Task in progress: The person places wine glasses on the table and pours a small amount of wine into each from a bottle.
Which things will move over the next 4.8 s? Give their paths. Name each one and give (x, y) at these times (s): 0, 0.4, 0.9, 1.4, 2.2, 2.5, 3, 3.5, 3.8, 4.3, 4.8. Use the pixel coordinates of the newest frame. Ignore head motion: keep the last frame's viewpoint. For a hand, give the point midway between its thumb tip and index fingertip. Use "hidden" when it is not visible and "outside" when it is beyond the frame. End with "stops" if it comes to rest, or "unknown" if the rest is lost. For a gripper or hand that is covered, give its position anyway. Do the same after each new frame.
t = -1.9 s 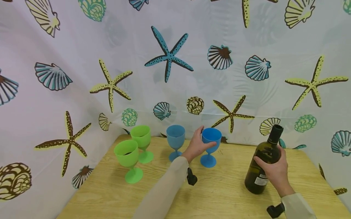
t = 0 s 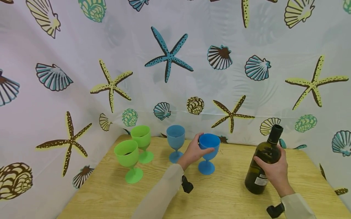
blue plastic goblet: (208, 152) (207, 155) (206, 160) (205, 164) (206, 167) stops
dark green wine bottle: (264, 163) (263, 163) (263, 163) (264, 163) (263, 164) (261, 165) (255, 163) (253, 167) (254, 167) (257, 164) (258, 162)
left hand: (196, 136) (195, 139) (193, 143) (192, 147) (193, 150) stops
right hand: (248, 145) (248, 146) (248, 146) (247, 146) (246, 147) (243, 148) (233, 153) (225, 157) (226, 157) (225, 156) (225, 154)

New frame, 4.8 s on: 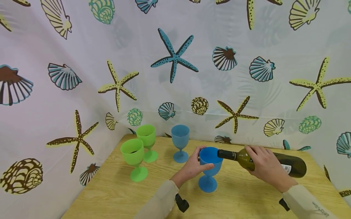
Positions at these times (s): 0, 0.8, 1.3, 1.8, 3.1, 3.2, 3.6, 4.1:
dark green wine bottle: (263, 162) (264, 157) (265, 155) (266, 153) (267, 150) stops

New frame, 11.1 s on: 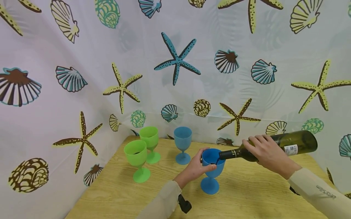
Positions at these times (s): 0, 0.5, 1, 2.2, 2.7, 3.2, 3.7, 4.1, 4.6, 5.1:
dark green wine bottle: (269, 147) (269, 147) (269, 146) (268, 145) (268, 143) (268, 144) (268, 143) (268, 141) (267, 140) (266, 139)
right hand: (233, 144) (232, 144) (232, 143) (231, 141) (230, 141) (230, 142) (230, 140) (230, 138) stops

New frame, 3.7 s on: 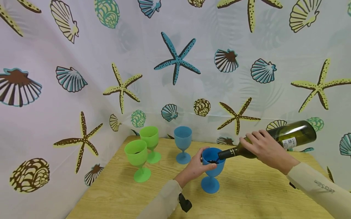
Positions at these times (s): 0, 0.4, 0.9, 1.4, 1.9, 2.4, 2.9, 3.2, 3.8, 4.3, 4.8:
dark green wine bottle: (268, 142) (267, 140) (267, 139) (266, 138) (266, 136) (265, 135) (265, 136) (265, 136) (263, 143) (264, 156) (261, 164)
right hand: (230, 139) (230, 138) (229, 137) (229, 136) (228, 135) (227, 135) (227, 136) (227, 136) (228, 143) (229, 151) (228, 155)

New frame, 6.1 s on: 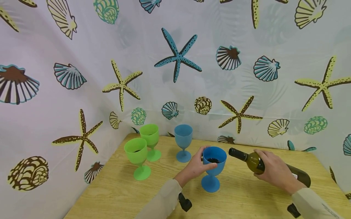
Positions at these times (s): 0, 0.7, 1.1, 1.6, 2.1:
dark green wine bottle: (269, 168) (273, 163) (274, 160) (269, 161) (267, 159)
right hand: (237, 157) (247, 149) (253, 143) (250, 143) (250, 142)

